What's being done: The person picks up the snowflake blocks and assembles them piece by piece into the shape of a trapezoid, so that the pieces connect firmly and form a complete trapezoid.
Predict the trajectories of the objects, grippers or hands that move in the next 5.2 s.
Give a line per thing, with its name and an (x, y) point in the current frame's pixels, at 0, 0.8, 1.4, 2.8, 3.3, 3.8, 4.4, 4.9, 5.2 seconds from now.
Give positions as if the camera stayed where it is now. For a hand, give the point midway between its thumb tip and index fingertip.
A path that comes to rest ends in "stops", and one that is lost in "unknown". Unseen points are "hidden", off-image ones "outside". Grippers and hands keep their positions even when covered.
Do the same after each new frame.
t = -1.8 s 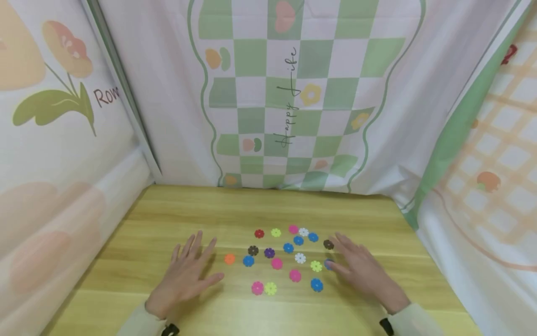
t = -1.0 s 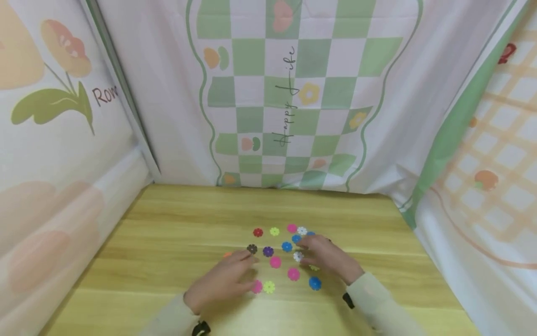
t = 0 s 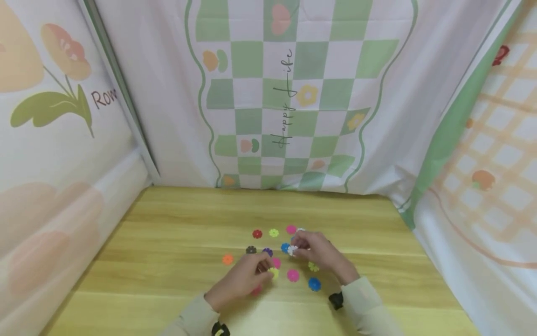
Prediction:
yellow-green snowflake block: (274, 273) (268, 244) (270, 247) (216, 238) (217, 240) (229, 243) (248, 247) (252, 249) (254, 252)
white snowflake block: (292, 250) (281, 238) (277, 244) (221, 231) (223, 233) (235, 236) (257, 245) (260, 247) (262, 250)
orange snowflake block: (227, 259) (227, 259) (227, 259) (227, 259) (229, 258) (253, 248) (269, 240) (269, 242) (268, 245)
left hand: (286, 273) (277, 242) (279, 247) (225, 237) (226, 239) (238, 242) (258, 246) (262, 248) (264, 251)
right hand: (303, 250) (291, 238) (288, 244) (241, 255) (239, 260) (261, 252) (278, 242) (277, 245) (276, 250)

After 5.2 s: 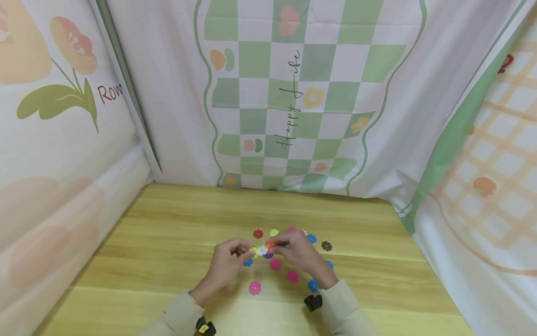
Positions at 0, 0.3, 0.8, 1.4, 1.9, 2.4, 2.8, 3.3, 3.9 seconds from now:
yellow-green snowflake block: (255, 252) (252, 250) (250, 256) (234, 262) (229, 263) (236, 264) (246, 264) stops
white snowflake block: (263, 250) (260, 250) (257, 251) (239, 255) (233, 254) (241, 255) (250, 256) stops
orange snowflake block: (270, 245) (268, 246) (263, 245) (244, 247) (238, 246) (246, 248) (256, 249) (260, 250) (261, 250)
blue snowflake block: (248, 262) (248, 262) (248, 262) (248, 262) (246, 260) (256, 244) (265, 238) stops
left hand: (265, 251) (263, 250) (258, 247) (254, 246) (248, 246) (255, 246) (266, 246) stops
right hand: (277, 250) (275, 250) (273, 244) (257, 247) (255, 263) (268, 243) (278, 237) stops

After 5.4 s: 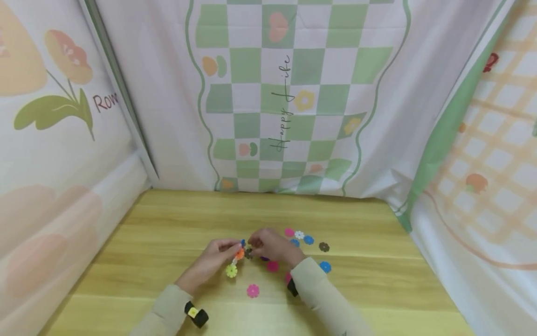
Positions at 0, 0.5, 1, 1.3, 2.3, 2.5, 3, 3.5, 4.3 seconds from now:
yellow-green snowflake block: (232, 271) (233, 271) (240, 269) (242, 269) (241, 268) (241, 269) (240, 267) (244, 275) (237, 275)
white snowflake block: (235, 261) (236, 262) (244, 260) (246, 261) hidden hidden hidden (248, 268) (240, 268)
orange snowflake block: (240, 254) (240, 254) (248, 254) (250, 256) (251, 256) (251, 257) (250, 257) (252, 260) (243, 259)
blue snowflake block: (243, 244) (244, 244) (251, 244) (253, 248) (255, 247) (254, 248) (253, 248) (255, 252) (245, 251)
brown snowflake block: (249, 253) (250, 253) (260, 238) (261, 237) (260, 241) (259, 241) (256, 243) (258, 247) (249, 244)
left hand: (254, 245) (254, 244) (262, 245) (265, 247) (268, 248) (268, 248) (266, 248) (267, 244) (259, 243)
right hand: (260, 251) (262, 252) (272, 238) (274, 235) (271, 238) (270, 238) (266, 240) (267, 241) (273, 257)

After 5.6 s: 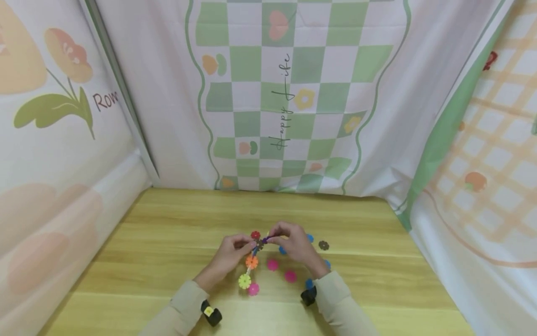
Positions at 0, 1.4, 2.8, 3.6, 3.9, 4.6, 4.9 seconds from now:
yellow-green snowflake block: (244, 281) (226, 276) (237, 278) (231, 278) (219, 281) stops
white snowflake block: (248, 272) (228, 267) (240, 269) (237, 270) (240, 272) (243, 279) (240, 280)
orange snowflake block: (252, 262) (231, 257) (244, 260) (242, 262) (245, 263) (246, 267) (242, 269)
blue snowflake block: (255, 252) (234, 246) (247, 250) (249, 253) (249, 255) (248, 258) (243, 260)
brown snowflake block: (259, 245) (236, 240) (251, 242) (253, 246) (254, 247) (249, 251) (245, 253)
purple snowflake block: (264, 241) (242, 235) (256, 239) (259, 244) (260, 244) (254, 247) (248, 246)
pink snowflake block: (253, 289) (252, 289) (267, 234) (266, 241) (268, 240) (261, 240) (257, 241)
left hand: (268, 245) (246, 240) (259, 242) (262, 245) (263, 246) (266, 243) (266, 241)
right hand: (279, 239) (262, 287) (278, 233) (278, 238) (278, 238) (272, 238) (268, 238)

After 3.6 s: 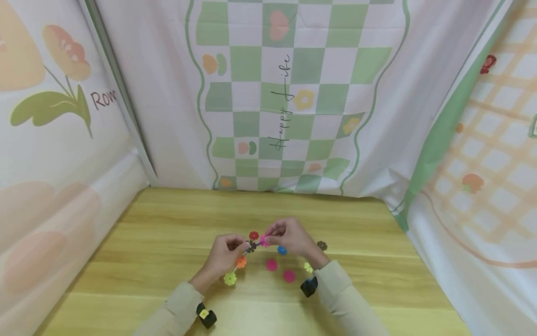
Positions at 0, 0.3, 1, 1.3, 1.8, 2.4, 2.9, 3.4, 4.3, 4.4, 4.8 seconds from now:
yellow-green snowflake block: (230, 278) (218, 281) stops
white snowflake block: (236, 271) (239, 273) (242, 280) (239, 280) (227, 278) (233, 282) (238, 285) (235, 284) (238, 290) (238, 289) (233, 288)
orange snowflake block: (241, 262) (244, 263) (245, 268) (240, 270) (229, 268) (234, 271) (240, 273) (237, 273) (241, 279) (241, 278) (233, 277)
blue snowflake block: (248, 253) (248, 255) (246, 258) (242, 260) (239, 261) (235, 262) (241, 262) (239, 263) (243, 268) (243, 268) (232, 266)
brown snowflake block: (252, 246) (253, 248) (248, 252) (244, 254) (231, 251) (237, 255) (242, 254) (242, 257) (245, 261) (245, 259) (232, 257)
purple snowflake block: (258, 245) (259, 245) (253, 247) (247, 247) (236, 246) (242, 250) (247, 251) (248, 250) (250, 255) (250, 254) (237, 250)
pink snowflake block: (265, 241) (267, 240) (260, 240) (256, 241) (244, 239) (248, 241) (255, 242) (256, 244) (260, 250) (258, 248) (242, 244)
pink snowflake block: (272, 265) (272, 265) (272, 265) (272, 265) (272, 265) (270, 258) (266, 235) (263, 237) (263, 241) (262, 240) (246, 236)
left hand: (261, 245) (262, 246) (265, 243) (265, 241) (252, 238) (259, 241) (264, 242) (266, 243) (272, 241) (272, 241) (257, 236)
right hand: (276, 238) (277, 238) (271, 238) (266, 238) (272, 253) (281, 255) (277, 236) (273, 238) (274, 241) (273, 238) (271, 232)

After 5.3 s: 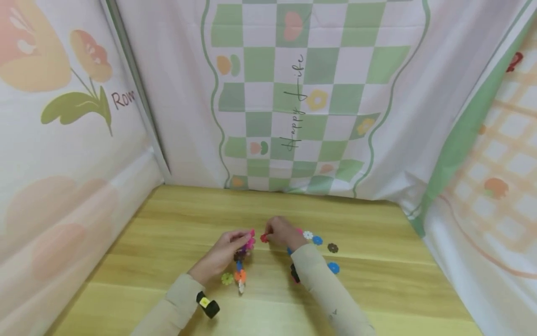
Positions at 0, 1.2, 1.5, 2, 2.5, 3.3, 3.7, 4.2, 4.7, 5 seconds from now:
white snowflake block: (242, 287) (247, 288) (249, 289) (254, 287) (254, 287) (254, 291) (298, 287) (292, 284) stops
orange snowflake block: (241, 276) (248, 277) (249, 276) (253, 275) (254, 276) (255, 279) (291, 280) (283, 279) stops
blue snowflake block: (240, 266) (248, 267) (248, 267) (253, 265) (254, 265) (255, 269) (282, 274) (275, 276) stops
brown snowflake block: (239, 256) (248, 257) (249, 258) (252, 256) (253, 256) (256, 261) (276, 268) (267, 271) stops
purple snowflake block: (244, 250) (253, 253) (254, 253) (256, 249) (258, 250) (261, 254) (275, 260) (264, 263) stops
pink snowflake block: (249, 245) (260, 246) (261, 246) (261, 242) (263, 242) (267, 247) (274, 251) (263, 254) stops
pink snowflake block: (253, 234) (265, 238) (264, 238) (263, 233) (265, 235) (269, 240) (272, 242) (259, 247) (258, 249) (256, 250)
red snowflake block: (264, 238) (271, 229) (270, 229) (273, 228) (272, 228) (272, 232) (269, 233) (257, 239) (254, 242) (252, 242)
yellow-green snowflake block: (280, 236) (280, 236) (280, 236) (280, 236) (280, 236) (280, 236) (280, 236) (279, 235) (275, 241) (263, 244)
left hand: (263, 235) (275, 238) (275, 237) (274, 234) (277, 235) (282, 240) (279, 236) (268, 238) (266, 242) (263, 243)
right hand: (277, 238) (281, 226) (281, 226) (283, 226) (283, 225) (283, 229) (277, 229) (292, 235) (286, 239) (275, 240)

